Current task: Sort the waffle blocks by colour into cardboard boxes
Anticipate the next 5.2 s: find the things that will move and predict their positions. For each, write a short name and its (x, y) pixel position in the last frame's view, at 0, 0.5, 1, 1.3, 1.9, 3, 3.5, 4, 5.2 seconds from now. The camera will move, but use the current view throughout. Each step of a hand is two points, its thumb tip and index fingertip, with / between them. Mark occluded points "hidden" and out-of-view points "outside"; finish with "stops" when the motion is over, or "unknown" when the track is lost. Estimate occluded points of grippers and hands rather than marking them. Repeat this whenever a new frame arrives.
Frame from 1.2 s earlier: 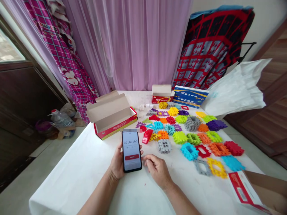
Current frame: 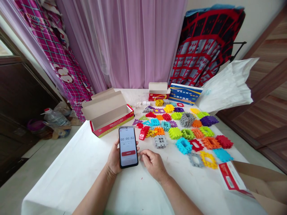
smartphone: (128, 147) (92, 167) (70, 153) (72, 155) (66, 165) stops
long red and green cardboard box: (110, 116) (110, 116) (110, 116) (110, 116) (112, 116) (113, 139) (119, 142) (115, 137) (110, 142)
left hand: (122, 139)/(134, 138) (87, 155)/(101, 151) (80, 151)/(74, 150) (81, 153)/(74, 152) (102, 132)/(102, 128) (122, 152)/(118, 142) (111, 147)/(110, 134) (105, 132)/(109, 128) (107, 132)/(110, 128)
right hand: (144, 155)/(140, 157) (144, 155)/(140, 156) (143, 156)/(139, 157) (143, 157)/(139, 157) (144, 156)/(139, 156) (144, 156)/(140, 154) (123, 154)/(124, 142) (132, 162)/(129, 149) (182, 165)/(177, 165)

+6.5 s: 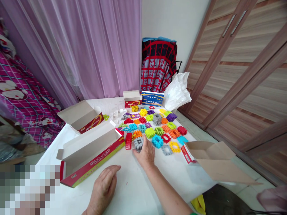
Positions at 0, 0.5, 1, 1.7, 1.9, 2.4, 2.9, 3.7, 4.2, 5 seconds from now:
long red and green cardboard box: (92, 155) (92, 155) (92, 155) (92, 155) (95, 150) (92, 152) (91, 158) (95, 155) stops
grey waffle block with grid top: (139, 143) (139, 144) (139, 144) (140, 145) (142, 145) (121, 136) (93, 146) (90, 156) (97, 153) (113, 141)
left hand: (113, 175)/(119, 169) (115, 173)/(120, 167) (127, 164)/(131, 156) (119, 168)/(122, 157) (93, 165)/(92, 151) (86, 177)/(90, 174) (74, 179)/(76, 168) (82, 171)/(94, 139) (92, 160)/(105, 134) (110, 149)/(114, 124)
right hand: (136, 149)/(144, 136) (138, 147)/(145, 135) (138, 147)/(145, 134) (140, 148)/(146, 136) (140, 149)/(146, 136) (118, 143)/(124, 124) (91, 155)/(98, 132) (89, 167)/(93, 140) (94, 162)/(99, 135) (114, 147)/(110, 133)

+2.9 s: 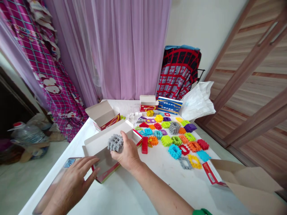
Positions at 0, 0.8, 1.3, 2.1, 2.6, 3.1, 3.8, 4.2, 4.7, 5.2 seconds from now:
long red and green cardboard box: (111, 154) (115, 152) (115, 152) (115, 152) (115, 152) (115, 152) (118, 147) (118, 145) (118, 145) (115, 147)
grey waffle block with grid top: (115, 143) (111, 152) (118, 150) (131, 141) (131, 142) (131, 145) (137, 143) (136, 140) stops
left hand: (99, 170)/(100, 161) (107, 165)/(119, 137) (114, 156)/(128, 133) (129, 148)/(135, 125) (132, 147)/(132, 127) (130, 151)/(134, 132) (133, 141)/(137, 142) (127, 139)/(130, 140) (125, 146)/(132, 149) (123, 144)/(129, 147)
right hand: (114, 152)/(121, 131) (111, 162)/(116, 138) (116, 158)/(121, 134) (132, 147)/(129, 133) (135, 143)/(125, 132) (140, 130)/(134, 122) (144, 145)/(143, 133) (143, 145)/(142, 134) (143, 145)/(142, 134) (159, 132)/(157, 126)

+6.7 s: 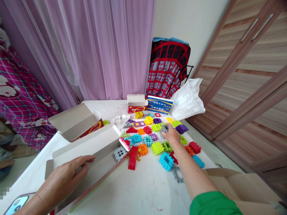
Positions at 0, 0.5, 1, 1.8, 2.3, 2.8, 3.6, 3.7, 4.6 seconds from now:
chunky grey waffle block: (165, 130) (155, 123) (104, 156) (101, 165) (109, 163) stops
left hand: (87, 165)/(93, 160) (82, 159)/(91, 154) (82, 162)/(83, 160) (103, 159)/(102, 162) (111, 160)/(109, 162) (107, 158)/(105, 158) (101, 162)/(100, 154) (104, 165)/(101, 153) (91, 170)/(91, 155)
right hand: (163, 132)/(168, 124) (150, 128)/(155, 117) (102, 163)/(105, 145) (100, 172)/(104, 147) (134, 159)/(132, 146) (137, 173)/(133, 161) (170, 184)/(167, 171) (178, 181)/(176, 170) (180, 186)/(179, 180)

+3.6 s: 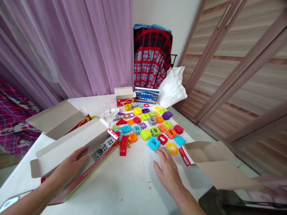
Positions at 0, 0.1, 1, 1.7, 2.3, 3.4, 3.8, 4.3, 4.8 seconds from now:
grey waffle frame block: (163, 150) (163, 150) (164, 155) (162, 156) (160, 159) (154, 120) (152, 120) stops
left hand: (91, 153)/(89, 147) (93, 155)/(90, 146) (79, 160)/(79, 149) (87, 166)/(97, 166) (83, 165)/(90, 160) (123, 168)/(125, 163) (123, 169)/(126, 164) stops
right hand: (156, 161)/(154, 152) (163, 158)/(162, 150) (165, 162)/(165, 157) (162, 161)/(164, 157) (161, 164)/(162, 153) (155, 121)/(159, 118) (150, 121)/(155, 117) (149, 123)/(154, 115) (149, 121)/(155, 115)

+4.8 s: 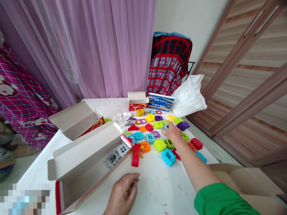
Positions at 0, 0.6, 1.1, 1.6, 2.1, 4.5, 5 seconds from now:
grey waffle frame block: (165, 128) (129, 132) (90, 163) (89, 170) (91, 176) (101, 169) (101, 169)
flat grey waffle block: (166, 132) (166, 132) (166, 132) (166, 132) (166, 132) (165, 132) (157, 127)
left hand: (135, 184)/(140, 178) (108, 214)/(115, 201) outside (71, 197)/(76, 199) (75, 191)/(76, 195) (53, 164)/(55, 153) (47, 173)/(47, 164)
right hand: (164, 131)/(170, 124) (127, 141)/(129, 129) (83, 179)/(91, 160) (86, 186)/(93, 167) unknown

